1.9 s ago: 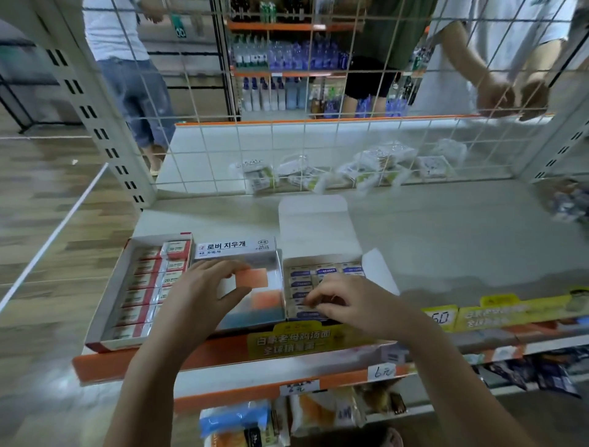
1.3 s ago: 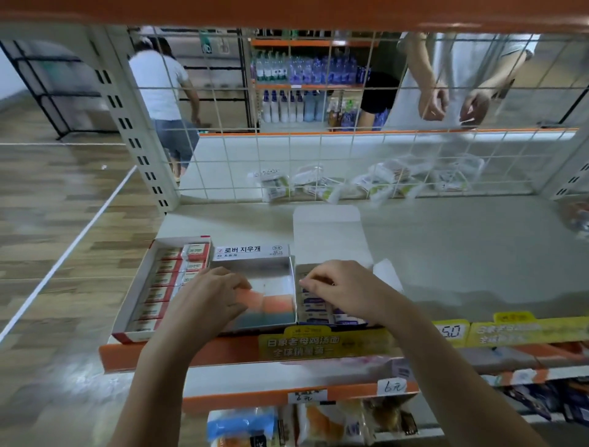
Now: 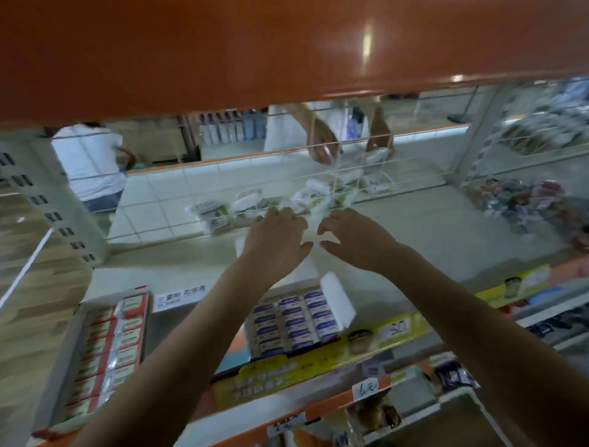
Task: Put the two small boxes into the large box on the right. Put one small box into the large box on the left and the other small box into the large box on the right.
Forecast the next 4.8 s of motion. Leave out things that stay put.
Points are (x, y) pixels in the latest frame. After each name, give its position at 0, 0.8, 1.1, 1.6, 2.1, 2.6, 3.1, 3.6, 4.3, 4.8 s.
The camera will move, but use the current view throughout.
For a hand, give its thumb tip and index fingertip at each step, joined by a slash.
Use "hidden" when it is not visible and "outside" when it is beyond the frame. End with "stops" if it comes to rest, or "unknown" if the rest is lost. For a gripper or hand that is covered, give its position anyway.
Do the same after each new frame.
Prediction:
small blue and white eraser box: hidden hidden hidden (487, 207) (485, 205) (419, 213) (289, 266) (187, 312) (67, 330) (69, 316)
small red and white eraser box: hidden hidden hidden hidden (542, 197) (454, 209) (328, 255) (219, 298) (112, 306) (98, 305)
left hand: (313, 236)/(308, 217) (513, 225)/(507, 207) (509, 204)/(500, 192) (485, 198)/(490, 191) (482, 206)/(478, 199) (413, 216)/(416, 211) (282, 271)/(288, 255) (179, 322)/(182, 304) (60, 340)/(63, 325) (62, 325)/(66, 309)
right hand: (318, 237)/(316, 226) (559, 223)/(550, 209) (578, 215)/(575, 197) (545, 201)/(530, 187) (529, 204)/(531, 197) (454, 218)/(451, 203) (330, 267)/(327, 245) (221, 305)/(222, 285) (109, 313)/(116, 291) (86, 308)/(96, 291)

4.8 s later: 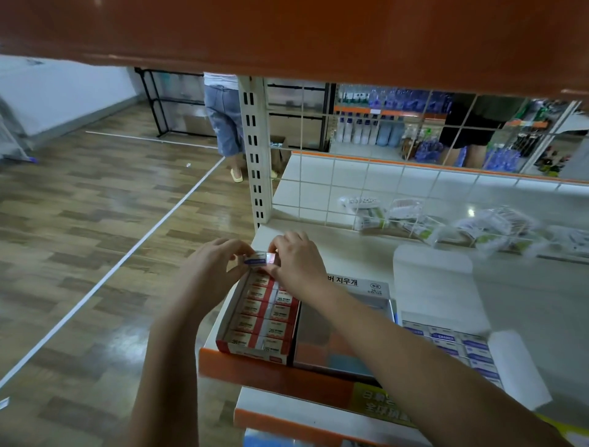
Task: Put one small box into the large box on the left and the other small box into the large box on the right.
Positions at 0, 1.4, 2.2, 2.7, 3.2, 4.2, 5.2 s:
small blue and white eraser box: (255, 260) (452, 332) hidden hidden hidden hidden hidden
left hand: (249, 264)/(254, 253) (477, 335)/(482, 319) (483, 380)/(490, 381) (525, 347)/(522, 343) outside outside outside
right hand: (262, 257)/(270, 246) (490, 303)/(487, 289) (511, 332)/(499, 320) (530, 317)/(522, 307) outside outside outside

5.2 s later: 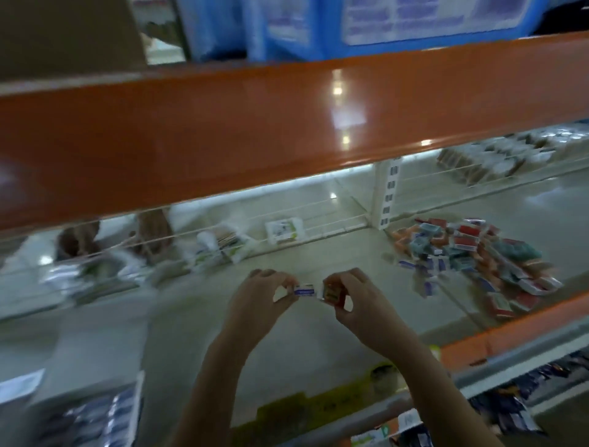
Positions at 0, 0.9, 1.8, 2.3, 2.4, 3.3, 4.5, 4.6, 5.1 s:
small blue and white eraser box: (304, 290) (73, 441) hidden hidden hidden hidden hidden hidden hidden
small red and white eraser box: (333, 293) (131, 374) (138, 383) (90, 380) (60, 382) outside stops
left hand: (297, 290)/(299, 282) (95, 439)/(108, 416) (113, 445)/(130, 432) (88, 438)/(112, 414) (41, 436)/(71, 405) outside (62, 302)/(70, 288) (122, 284)/(128, 270) (354, 275)/(351, 255)
right hand: (336, 304)/(325, 280) (138, 384)/(128, 357) (141, 394)/(137, 359) (96, 388)/(87, 359) (67, 389)/(57, 361) outside (96, 299)/(107, 279) (154, 286)/(163, 267) (377, 280)/(385, 265)

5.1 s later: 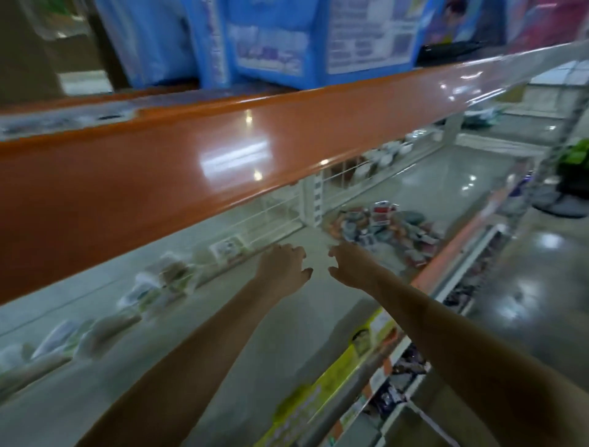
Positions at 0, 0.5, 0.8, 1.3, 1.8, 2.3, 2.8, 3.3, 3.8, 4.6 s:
small blue and white eraser box: hidden hidden (344, 248) (343, 255) (299, 274) (138, 392) outside outside hidden hidden
small red and white eraser box: hidden hidden (410, 258) (394, 257) (332, 266) (181, 353) outside outside outside outside
left hand: (312, 266)/(304, 251) (349, 249)/(348, 236) (340, 247)/(340, 237) (341, 254)/(340, 247) (297, 276)/(298, 267) (134, 401)/(135, 380) outside outside outside outside
right hand: (330, 265)/(332, 251) (416, 245)/(416, 246) (407, 254)/(406, 246) (387, 260)/(386, 249) (330, 276)/(323, 260) (179, 370)/(167, 349) outside outside outside outside

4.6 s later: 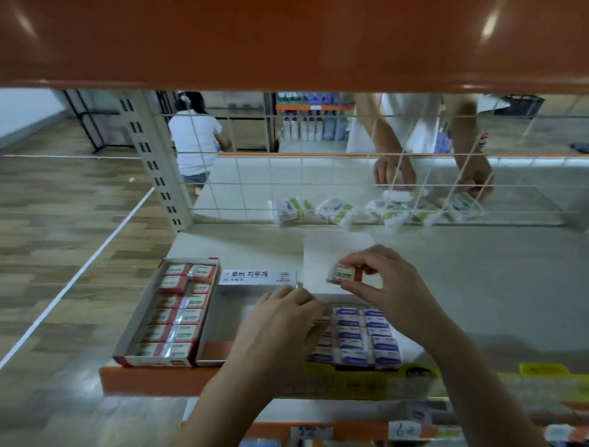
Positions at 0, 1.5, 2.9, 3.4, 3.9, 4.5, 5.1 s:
small red and white eraser box: (346, 273) (195, 283) hidden hidden hidden hidden (198, 282)
light blue eraser: hidden hidden hidden outside outside (581, 264) (344, 273)
small red and white eraser box: hidden hidden hidden outside outside outside (407, 262)
left hand: (335, 311)/(346, 288) (192, 321)/(202, 310) outside outside outside (558, 254)/(576, 261) (323, 266)/(338, 271)
right hand: (340, 282)/(338, 262) (185, 280)/(192, 263) outside outside outside outside (391, 271)/(385, 250)

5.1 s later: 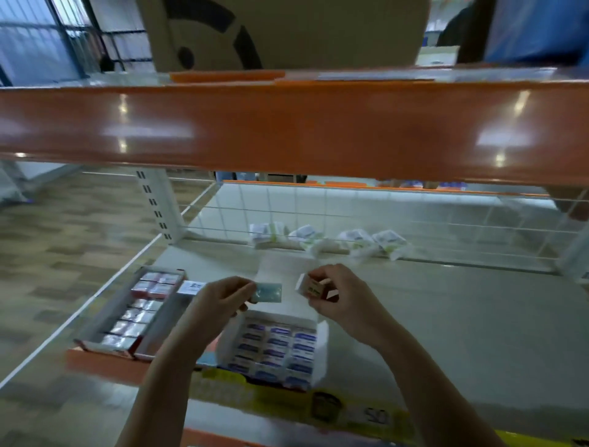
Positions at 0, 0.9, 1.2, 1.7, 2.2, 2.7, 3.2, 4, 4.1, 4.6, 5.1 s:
light blue eraser: (267, 292) (87, 298) (86, 298) (126, 297) (147, 313) (167, 329) (166, 331) (171, 331) (172, 332) (172, 337) hidden
small red and white eraser box: (311, 287) (133, 296) (130, 297) stops
left hand: (251, 285)/(259, 290) (75, 296)/(80, 293) (72, 296)/(76, 292) (116, 293)/(124, 288) (169, 309)/(177, 307) (169, 306)/(179, 304) (170, 309)/(178, 309) (174, 319)/(183, 318) (174, 322)/(183, 319) (175, 319)/(181, 316) (274, 283)/(281, 268)
right hand: (307, 295)/(304, 275) (128, 299)/(133, 284) (126, 298)/(131, 285) (162, 296)/(166, 286) (187, 325)/(188, 314) (197, 314)/(197, 306) (230, 300)/(249, 310) (253, 309)/(241, 309) (254, 308)/(242, 309) (251, 305)/(251, 305) (277, 290)/(282, 272)

